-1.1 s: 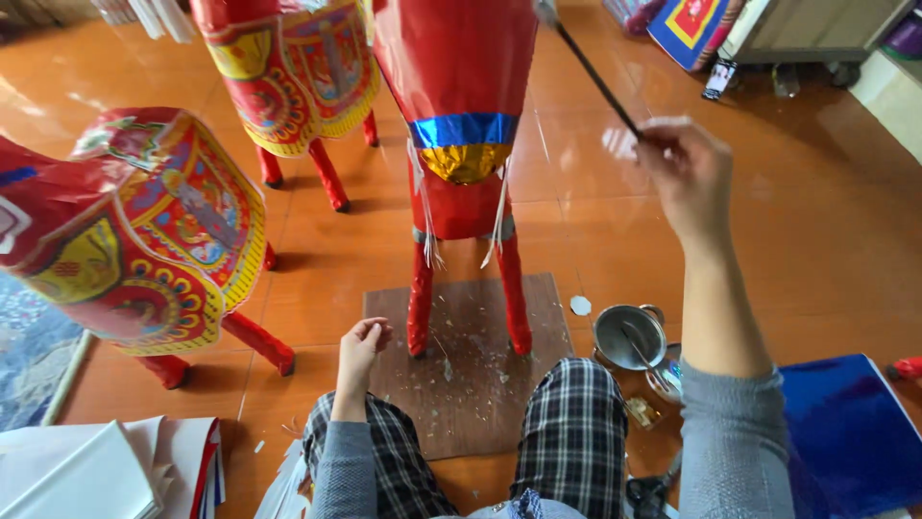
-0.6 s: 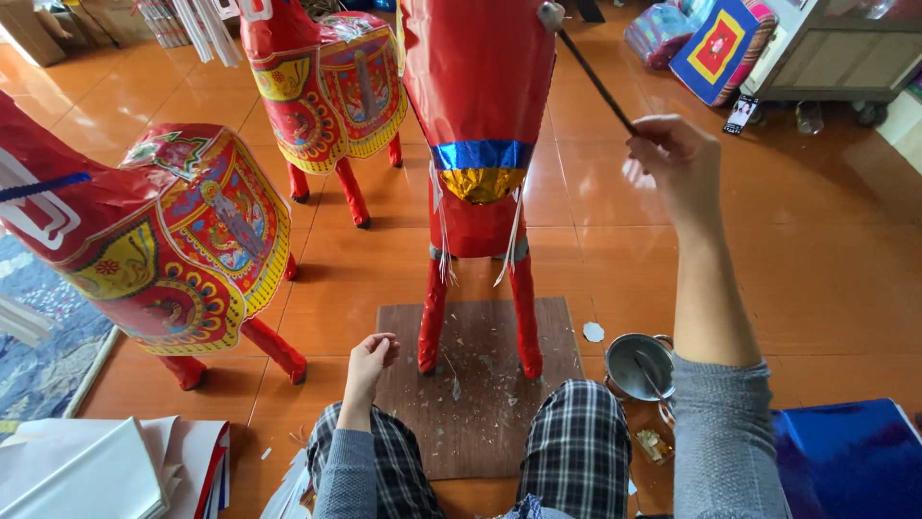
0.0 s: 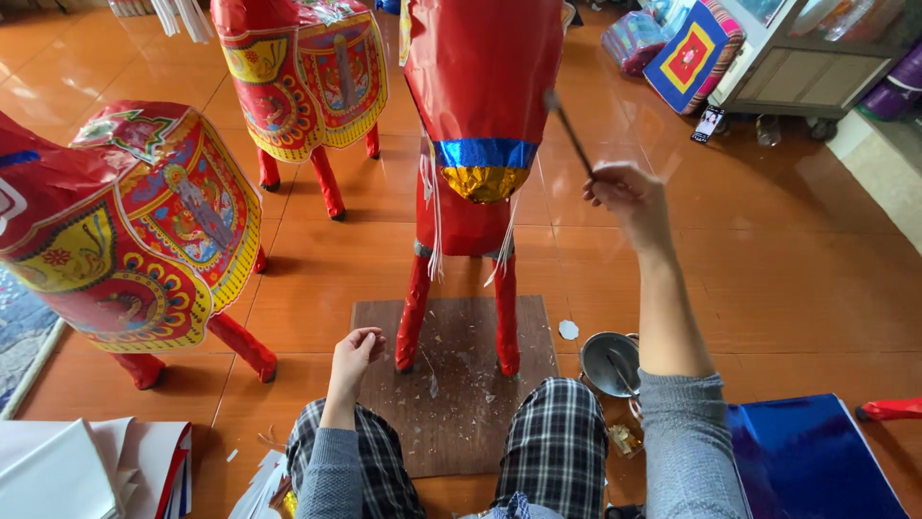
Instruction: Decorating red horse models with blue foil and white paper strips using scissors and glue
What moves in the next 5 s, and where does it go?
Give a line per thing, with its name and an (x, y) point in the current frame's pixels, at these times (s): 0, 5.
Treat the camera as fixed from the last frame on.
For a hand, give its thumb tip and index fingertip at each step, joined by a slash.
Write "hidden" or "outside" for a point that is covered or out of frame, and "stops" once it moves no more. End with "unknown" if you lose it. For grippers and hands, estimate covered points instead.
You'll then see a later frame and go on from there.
left hand: (372, 334)/(380, 329) (369, 371)/(365, 366)

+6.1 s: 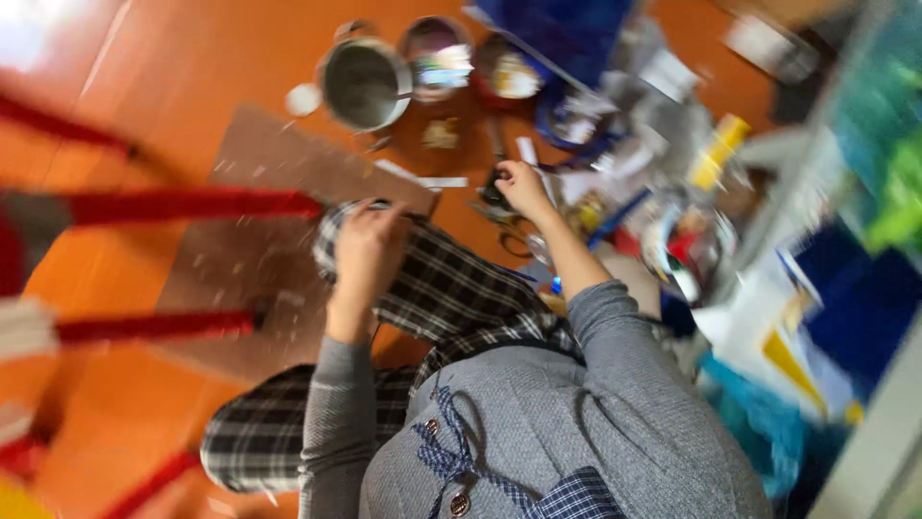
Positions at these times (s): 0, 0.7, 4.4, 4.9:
left hand: (407, 226)/(406, 209) (420, 209)/(422, 204) unknown
right hand: (500, 180)/(499, 161) (866, 382)/(853, 380) outside outside

